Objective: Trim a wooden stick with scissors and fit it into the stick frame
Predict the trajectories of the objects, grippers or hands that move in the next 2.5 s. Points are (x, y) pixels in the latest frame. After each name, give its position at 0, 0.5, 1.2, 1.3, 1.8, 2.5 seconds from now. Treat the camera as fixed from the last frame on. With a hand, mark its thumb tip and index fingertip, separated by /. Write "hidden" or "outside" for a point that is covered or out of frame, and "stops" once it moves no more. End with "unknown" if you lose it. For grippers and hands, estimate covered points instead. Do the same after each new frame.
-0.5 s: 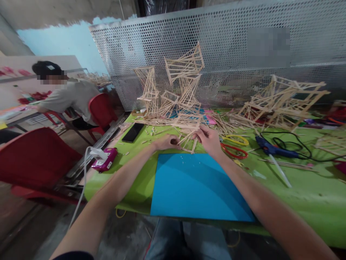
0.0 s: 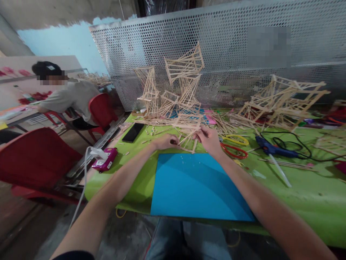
small wooden stick frame: (188, 141) (189, 140) (190, 139) (190, 137) (183, 121) (183, 118)
blue rectangular mat: (199, 186) (199, 186) (199, 186) (199, 186) (199, 186) (194, 178)
left hand: (181, 149)/(179, 147) (181, 148)/(179, 147) (180, 147)/(179, 147) (179, 146)/(177, 146) (175, 131)/(171, 133) (175, 127)/(171, 130)
right hand: (195, 129)/(195, 137) (196, 129)/(196, 137) (199, 126)/(197, 131) (203, 124)/(201, 128) (195, 151)/(196, 147) (187, 149)/(190, 150)

